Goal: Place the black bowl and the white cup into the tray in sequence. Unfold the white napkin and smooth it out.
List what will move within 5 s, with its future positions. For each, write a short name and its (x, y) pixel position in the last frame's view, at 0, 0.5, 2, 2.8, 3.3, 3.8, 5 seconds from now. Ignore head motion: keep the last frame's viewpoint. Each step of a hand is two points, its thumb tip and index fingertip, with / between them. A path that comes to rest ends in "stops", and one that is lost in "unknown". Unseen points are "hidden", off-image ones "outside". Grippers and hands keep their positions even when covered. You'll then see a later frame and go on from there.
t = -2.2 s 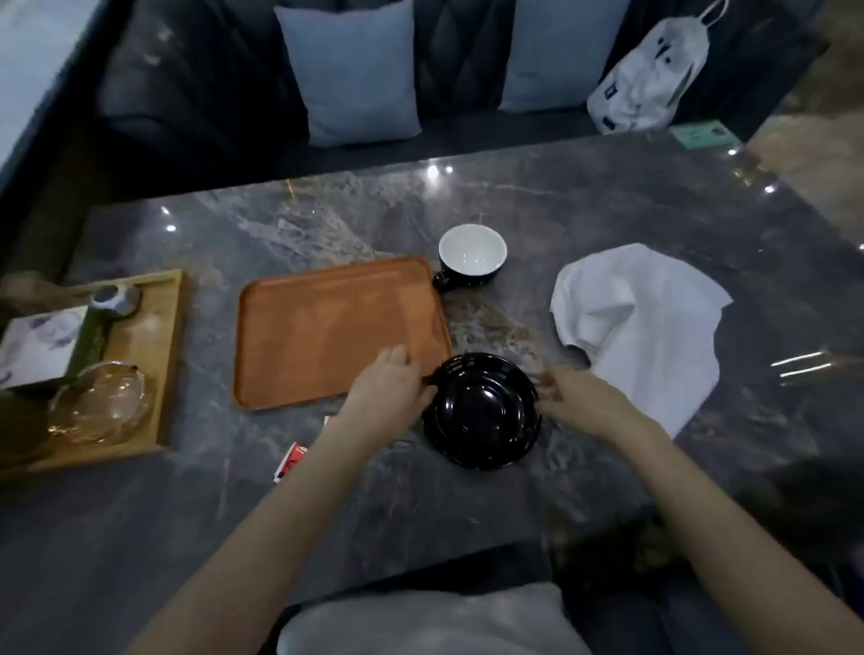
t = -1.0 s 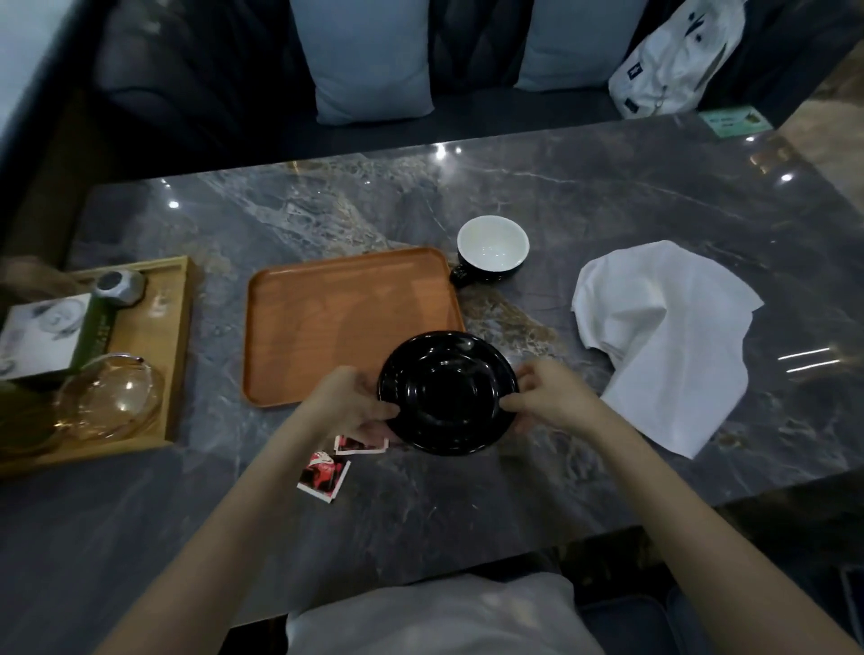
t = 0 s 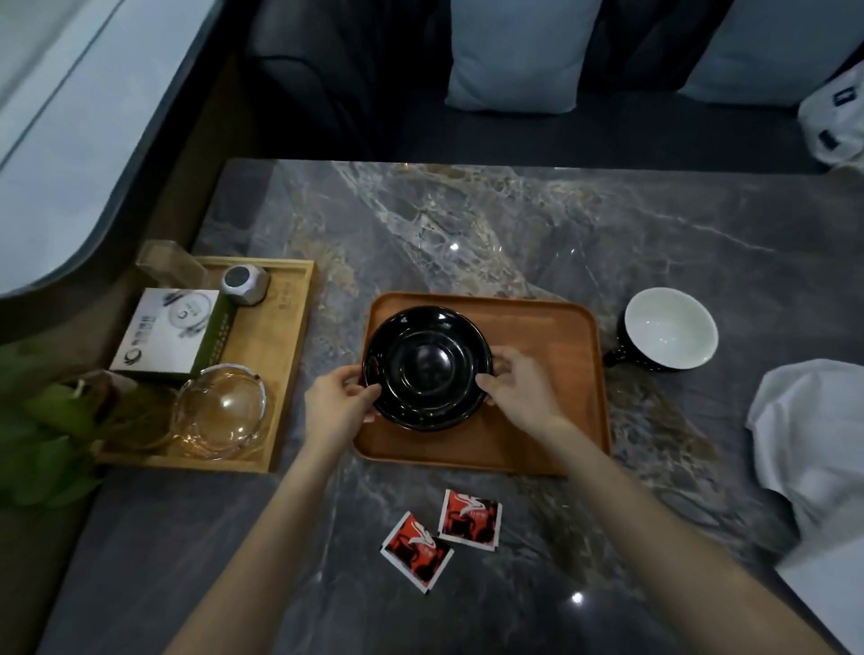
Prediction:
black cup with white interior: (667, 332) (667, 332) (660, 331) (585, 316) (435, 345) (423, 356) (436, 372)
left hand: (374, 388)/(364, 368) (376, 388)/(363, 374) (619, 351)/(606, 350) (547, 347)/(522, 345) (396, 381)/(381, 371) (389, 390)/(376, 377) (822, 430)/(796, 415)
right hand: (477, 376)/(479, 350) (476, 376)/(478, 350) (713, 318)/(684, 307) (648, 301)/(616, 294) (480, 331)/(469, 312) (465, 341)/(457, 326) outside

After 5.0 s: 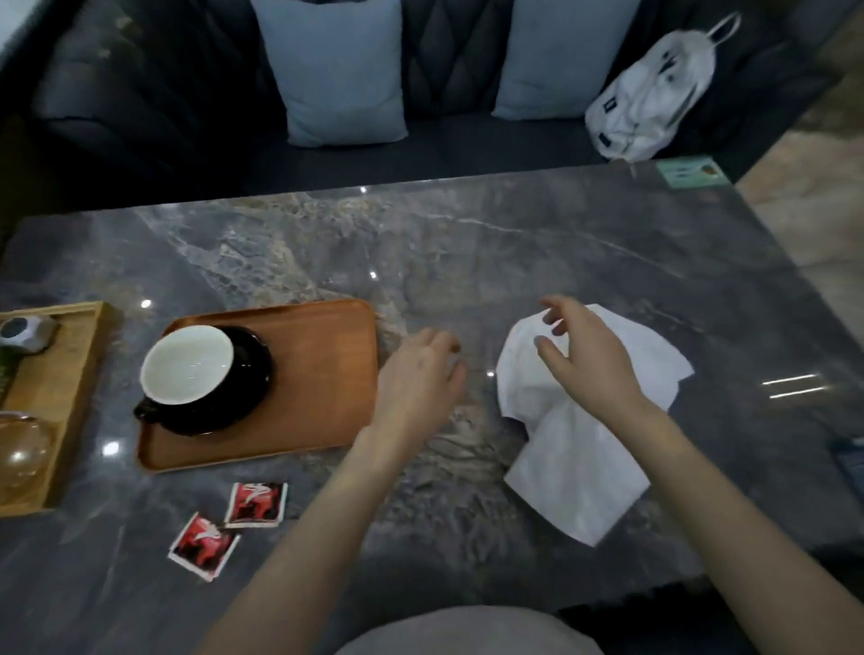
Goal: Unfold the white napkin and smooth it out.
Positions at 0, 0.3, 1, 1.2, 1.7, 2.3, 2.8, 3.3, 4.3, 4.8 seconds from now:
white cloth napkin: (587, 419) (587, 419) (581, 399) (572, 399) (514, 403) (544, 350) (582, 354) (567, 368) (487, 407) (489, 405)
left hand: (461, 354)/(453, 347) (570, 429)/(532, 373) (546, 369)/(531, 389) (547, 324)/(519, 348) (511, 286)/(510, 312) (510, 294)/(505, 283) (436, 302)/(454, 316) (500, 340)/(549, 306) (452, 321)/(451, 300) (497, 353)/(480, 314)
right hand: (538, 335)/(540, 298) (559, 397)/(579, 361) (579, 356)/(568, 366) (601, 338)/(588, 322) (554, 384)/(538, 324) (583, 218)/(651, 252) (717, 68)/(723, 100) (654, 193)/(683, 207) (567, 281)/(563, 284) (566, 266)/(567, 265)

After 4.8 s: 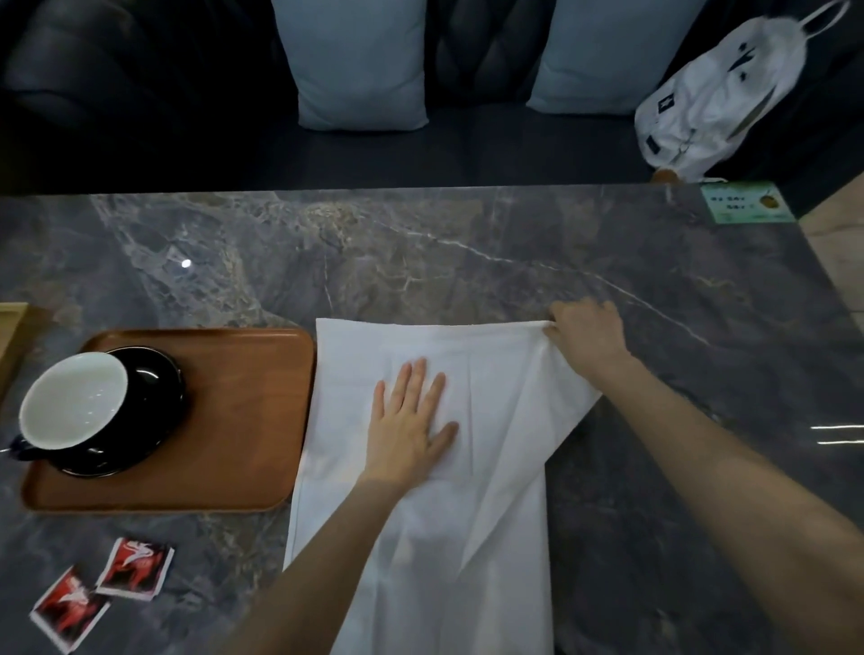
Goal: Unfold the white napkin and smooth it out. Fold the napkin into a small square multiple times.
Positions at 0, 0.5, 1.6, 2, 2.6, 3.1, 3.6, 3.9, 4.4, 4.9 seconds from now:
white cloth napkin: (432, 479) (432, 485) (484, 486) (484, 486) (484, 486) (484, 486) (484, 486) (484, 486) (486, 467) (491, 497)
left hand: (451, 418)/(438, 367) (507, 467)/(478, 410) (513, 498)/(502, 446) (515, 543)/(501, 484) (452, 535)/(445, 482) (457, 504)/(449, 452) (476, 444)/(466, 398) (502, 432)/(486, 385) (500, 436)/(486, 393) (501, 419)/(473, 389)
right hand: (555, 318)/(559, 314) (484, 412)/(531, 387) (537, 512)/(556, 473) (569, 539)/(595, 489) (533, 537)/(557, 490) (494, 515)/(509, 463) (522, 426)/(514, 412) (496, 333)/(496, 302) (481, 329)/(481, 308) (510, 380)/(506, 373)

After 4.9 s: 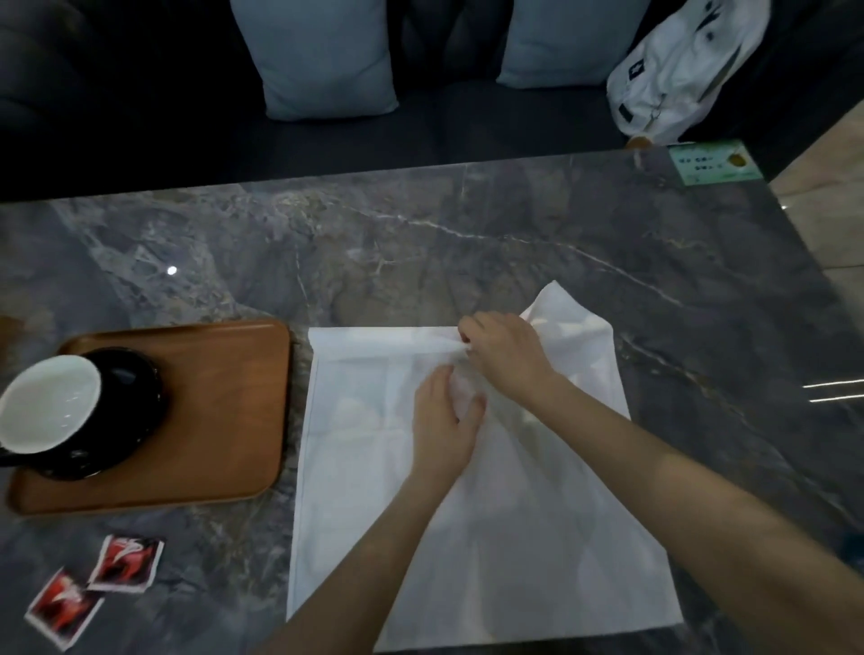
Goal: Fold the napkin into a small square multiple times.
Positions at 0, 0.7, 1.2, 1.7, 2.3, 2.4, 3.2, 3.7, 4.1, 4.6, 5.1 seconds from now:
white cloth napkin: (470, 466) (477, 539) (470, 541) (474, 545) stops
left hand: (477, 390)/(450, 364) (444, 505)/(450, 489) (398, 570)/(381, 590) (451, 593)/(452, 598) (473, 625)/(466, 642) (473, 632)/(467, 650) (466, 636)/outside (468, 636)/outside (384, 605)/(392, 599) (265, 616)/(277, 603) (289, 607)/(290, 595)
right hand: (485, 352)/(479, 346) (579, 507)/(567, 486) (646, 588)/(628, 556) (683, 587)/(671, 565) (691, 600)/(685, 594) (690, 604)/(689, 596) (684, 603)/(681, 598) (561, 573)/(559, 544) (459, 557)/(464, 501) (451, 561)/(463, 500) (452, 551)/(460, 495)

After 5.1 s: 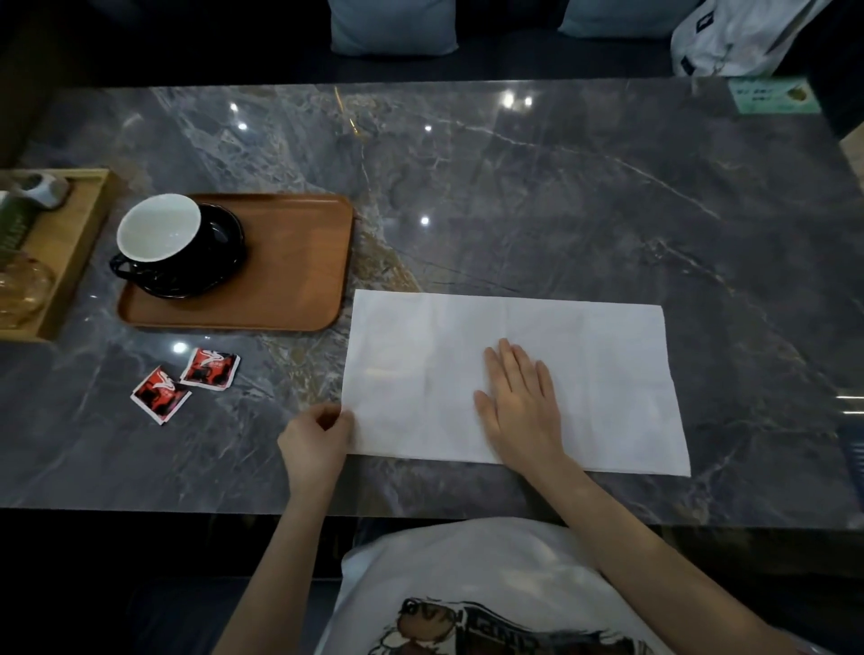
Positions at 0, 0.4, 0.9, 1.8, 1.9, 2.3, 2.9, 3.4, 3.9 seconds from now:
left hand: (341, 412)/(341, 408) (447, 384)/(443, 357) (519, 372)/(518, 330) (522, 371)/(516, 328) (535, 381)/(528, 336) (492, 390)/(487, 347) (484, 360)/(479, 318) (422, 314)/(397, 282) (527, 372)/(521, 331)
right hand: (482, 391)/(492, 349) (493, 374)/(496, 341) (520, 343)/(530, 306) (611, 402)/(640, 368) (601, 399)/(628, 364) (558, 388)/(572, 350) (492, 354)/(501, 316) (494, 359)/(500, 320) (632, 317)/(650, 283)

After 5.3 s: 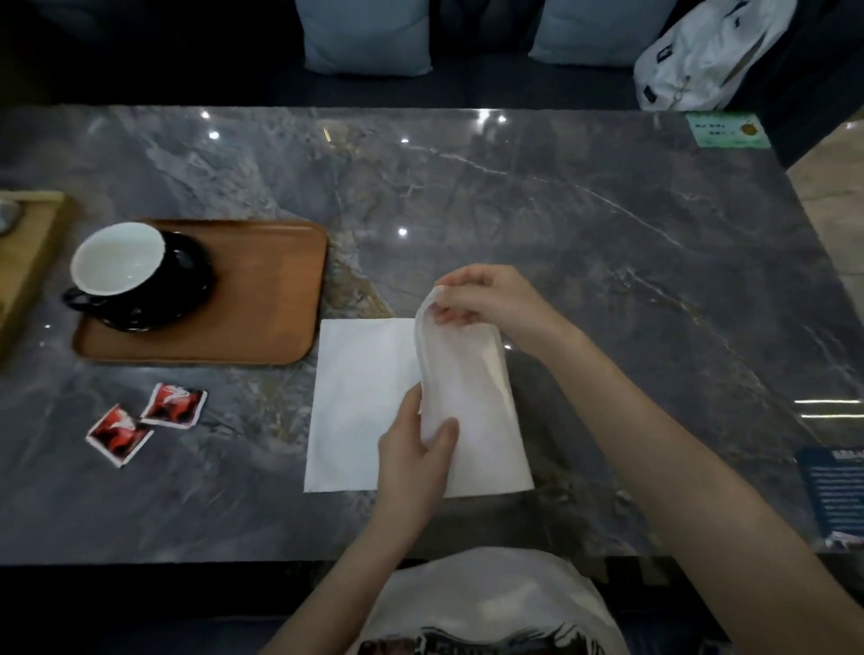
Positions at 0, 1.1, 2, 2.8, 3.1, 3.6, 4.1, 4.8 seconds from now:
white cloth napkin: (425, 402) (391, 404) (391, 400) stops
left hand: (455, 412)/(450, 385) (325, 454)/(322, 459) (316, 454)/(312, 466) (321, 472)/(327, 439) (375, 427)/(360, 396) (370, 405)/(353, 374) (370, 410)/(353, 361) (372, 406)/(355, 364)
right hand: (434, 304)/(435, 292) (327, 317)/(333, 324) (349, 346)/(338, 334) (333, 363)/(324, 329) (336, 342)/(321, 320) (385, 350)/(392, 313) (356, 401)/(372, 369) (407, 434)/(418, 384)

